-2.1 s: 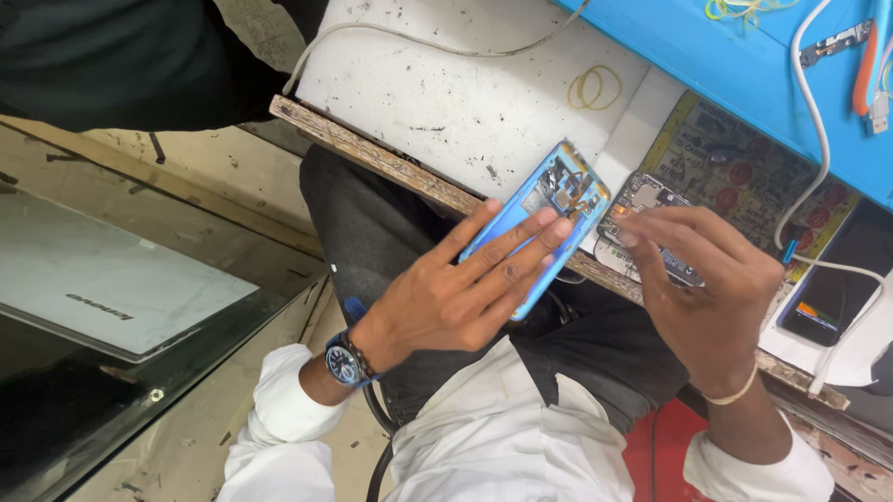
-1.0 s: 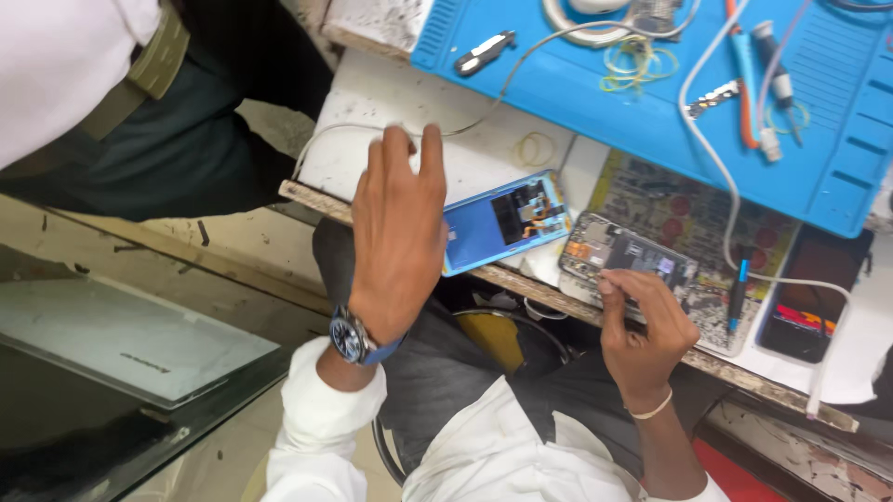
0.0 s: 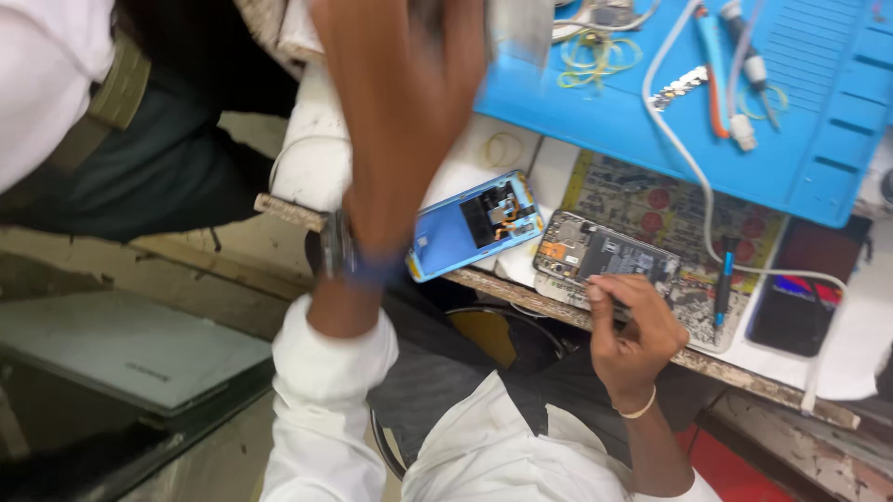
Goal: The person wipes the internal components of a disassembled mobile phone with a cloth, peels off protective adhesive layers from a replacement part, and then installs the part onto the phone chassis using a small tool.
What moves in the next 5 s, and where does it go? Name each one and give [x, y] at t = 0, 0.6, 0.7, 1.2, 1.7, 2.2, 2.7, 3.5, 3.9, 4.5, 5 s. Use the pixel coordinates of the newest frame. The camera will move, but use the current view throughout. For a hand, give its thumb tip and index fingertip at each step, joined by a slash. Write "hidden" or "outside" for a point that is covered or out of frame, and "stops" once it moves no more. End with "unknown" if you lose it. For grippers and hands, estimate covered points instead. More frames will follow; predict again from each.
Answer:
blue phone back cover: [473, 224] [473, 224] [473, 224] [468, 224] [471, 226] [466, 250] [474, 254] [477, 258] [478, 258] [476, 261] [470, 264]
crumpled grey-white cloth: [516, 28] [471, 254] [468, 258] [469, 267] [463, 255] [427, 257] [439, 261] [434, 262] [441, 263] [433, 260] [446, 267]
left hand: [468, 47]/[472, 17] [457, 296]/[475, 263] [461, 295]/[472, 265] [456, 289]/[462, 259] [463, 281]/[463, 260] [452, 290]/[449, 277] [462, 291]/[458, 282] [460, 290]/[464, 280] [462, 288]/[471, 275] [463, 287]/[464, 278] [469, 295]/[476, 284]
right hand: [594, 281]/[600, 278] [592, 277]/[596, 272] [584, 270]/[591, 259] [512, 220]/[517, 195] [517, 211]/[514, 197] [519, 265]/[514, 240] [501, 290]/[497, 270] [540, 286]/[540, 274] [544, 290]/[544, 279] [529, 307]/[534, 292] [516, 309]/[511, 282]

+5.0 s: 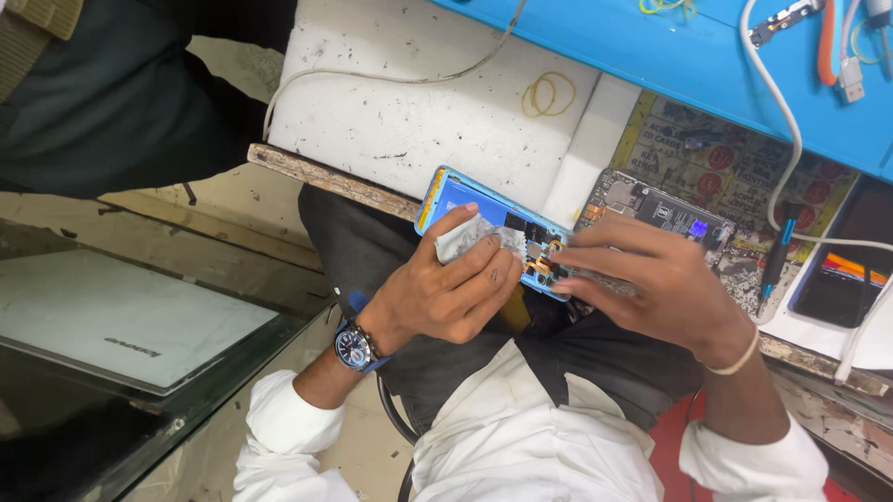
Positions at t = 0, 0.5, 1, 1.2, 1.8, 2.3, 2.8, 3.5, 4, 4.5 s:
crumpled grey-white cloth: [479, 240] [479, 240] [486, 242] stops
thin metal blade tool: hidden hidden [573, 242] [566, 248] [545, 267] [545, 270] [540, 266] [541, 266] stops
right hand: [562, 291]/[558, 260] [554, 288]/[558, 270] [592, 267]/[591, 237] [578, 276]/[573, 256] [564, 298]/[557, 271] [579, 306]/[558, 272] [563, 289]/[554, 270] [579, 295]/[556, 266] [567, 280]/[558, 268] [576, 298]/[556, 269]

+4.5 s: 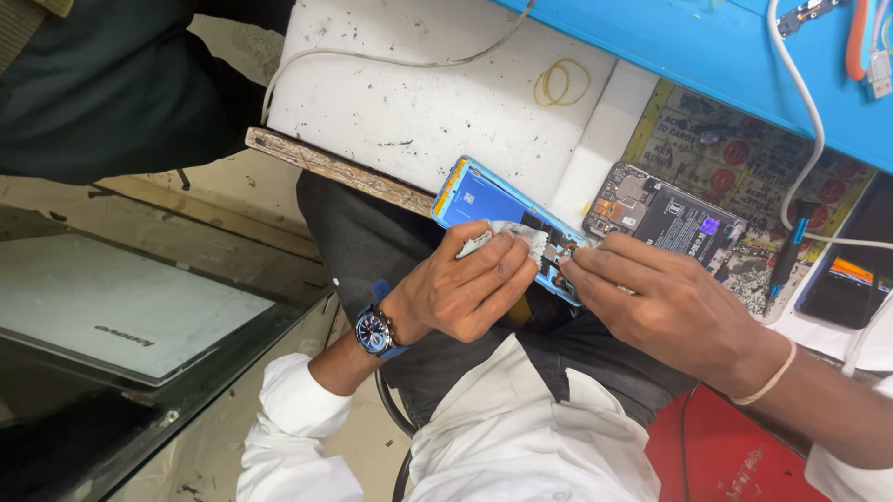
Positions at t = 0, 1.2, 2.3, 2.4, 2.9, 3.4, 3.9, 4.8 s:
crumpled grey-white cloth: [505, 237] [497, 239] [507, 229] [507, 218] [522, 216] [537, 214] [537, 213] [530, 210]
thin metal blade tool: [561, 259] [596, 229] [566, 232] [566, 233] [564, 238] [562, 233] [559, 235] [547, 233]
left hand: [522, 268]/[532, 253] [510, 273]/[525, 252] [515, 268]/[523, 237] [512, 263]/[525, 230] [525, 212]/[532, 195] [517, 226]/[528, 198] [496, 235]/[526, 195] [493, 229]/[520, 195]
right hand: [590, 295]/[570, 264] [622, 246]/[606, 226] [597, 231]/[582, 220] [591, 233]/[580, 223] [596, 242]/[577, 227] [589, 231]/[575, 220] [591, 237]/[573, 224] [583, 243]/[559, 222]

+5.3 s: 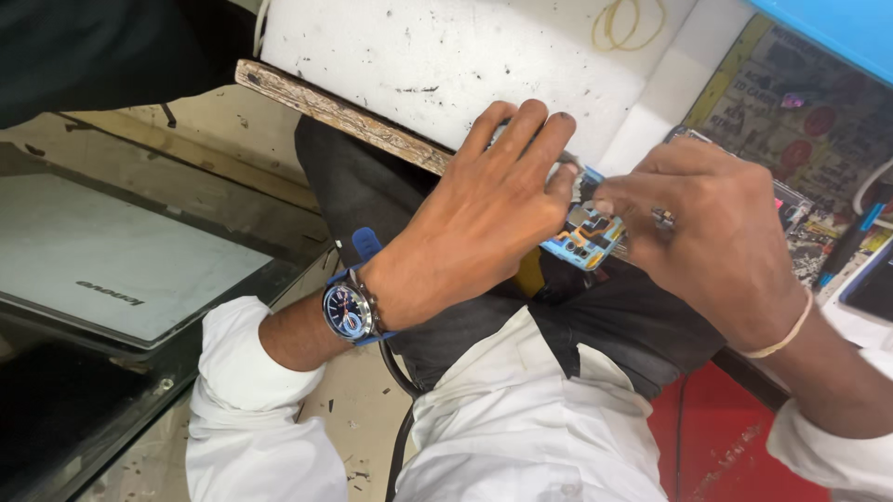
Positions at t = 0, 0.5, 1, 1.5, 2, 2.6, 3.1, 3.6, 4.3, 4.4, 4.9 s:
blue phone back cover: [550, 206] [552, 206] [548, 205] [550, 207] [544, 209] [542, 207] [578, 183] [605, 176] [612, 191] [614, 186] [616, 181]
crumpled grey-white cloth: [571, 176] [573, 175] [571, 174] [571, 174] [566, 171] [565, 173] [556, 160] [590, 146] [604, 148] [597, 155] [616, 157]
thin metal blade tool: [589, 205] [593, 208] [590, 205] [590, 205] hidden hidden [677, 206] [687, 207] hidden hidden hidden
left hand: [522, 201]/[554, 165] [517, 204]/[561, 164] [518, 201]/[559, 165] [511, 204]/[558, 166] [509, 209]/[558, 163] [501, 213]/[557, 168] [531, 221]/[588, 146] [567, 141]/[606, 118] [639, 168]/[664, 37] [614, 182]/[637, 111] [572, 156]/[588, 143]
right hand: [624, 208]/[606, 194] [633, 216]/[610, 201] [630, 210]/[607, 195] [628, 207]/[608, 196] [618, 216]/[592, 193] [627, 230]/[602, 206] [700, 213]/[698, 200] [707, 201]/[702, 185] [692, 199]/[682, 184] [696, 198]/[680, 182] [699, 213]/[685, 195]

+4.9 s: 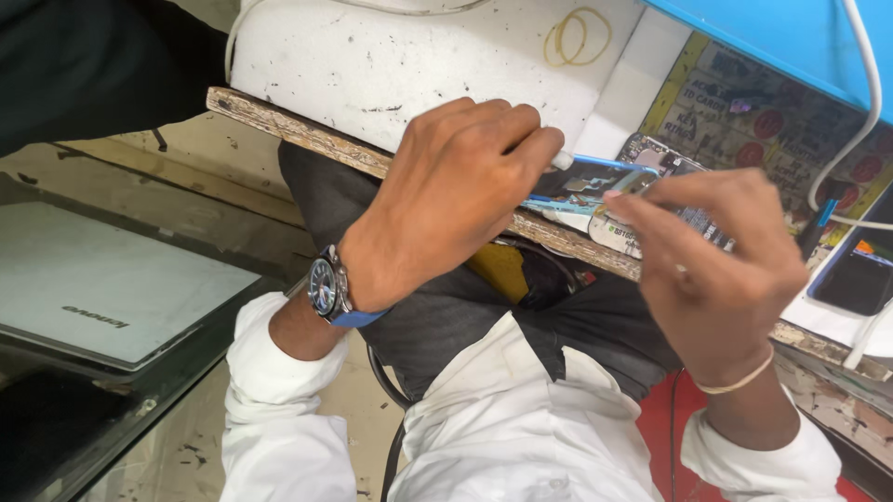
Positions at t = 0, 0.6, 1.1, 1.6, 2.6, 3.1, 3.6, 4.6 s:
blue phone back cover: [564, 181] [568, 173] [577, 155] [582, 139] [582, 140] [580, 139] [576, 147] [485, 180]
crumpled grey-white cloth: [561, 159] hidden hidden hidden hidden hidden hidden [475, 168]
left hand: [522, 161]/[533, 148] [528, 157]/[534, 141] [529, 147]/[528, 136] [543, 130]/[538, 118] [533, 126]/[538, 111] [531, 126]/[538, 109] [524, 121]/[538, 108] [494, 204]/[499, 186]
right hand: [645, 206]/[625, 190] [632, 188]/[606, 179] [662, 190]/[627, 167] [637, 176]/[615, 150] [648, 174]/[605, 142] [635, 172]/[602, 134] [628, 175]/[586, 139] [681, 121]/[654, 102]

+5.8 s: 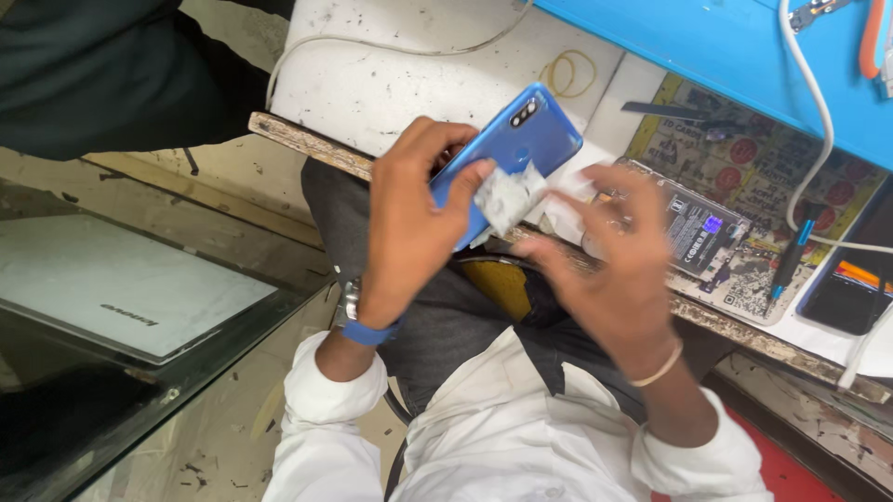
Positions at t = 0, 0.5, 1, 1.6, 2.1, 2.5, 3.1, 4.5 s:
blue phone back cover: [502, 165] [510, 156] [530, 174] [541, 187] [539, 185] [540, 182] [541, 187] [555, 148]
crumpled grey-white cloth: [516, 197] [661, 193] [589, 162] [593, 191] [589, 189] [589, 184] [596, 189] hidden
left hand: [490, 171]/[477, 136] [484, 152]/[474, 126] [525, 164]/[519, 114] [530, 176]/[519, 131] [529, 176]/[513, 135] [531, 170]/[515, 126] [531, 172]/[520, 119] [480, 169]/[491, 133]
right hand: [533, 240]/[555, 195] [640, 206]/[670, 192] [565, 171]/[590, 109] [555, 173]/[581, 134] [553, 171]/[577, 133] [554, 166]/[575, 132] [559, 173]/[577, 127] [550, 205]/[563, 217]

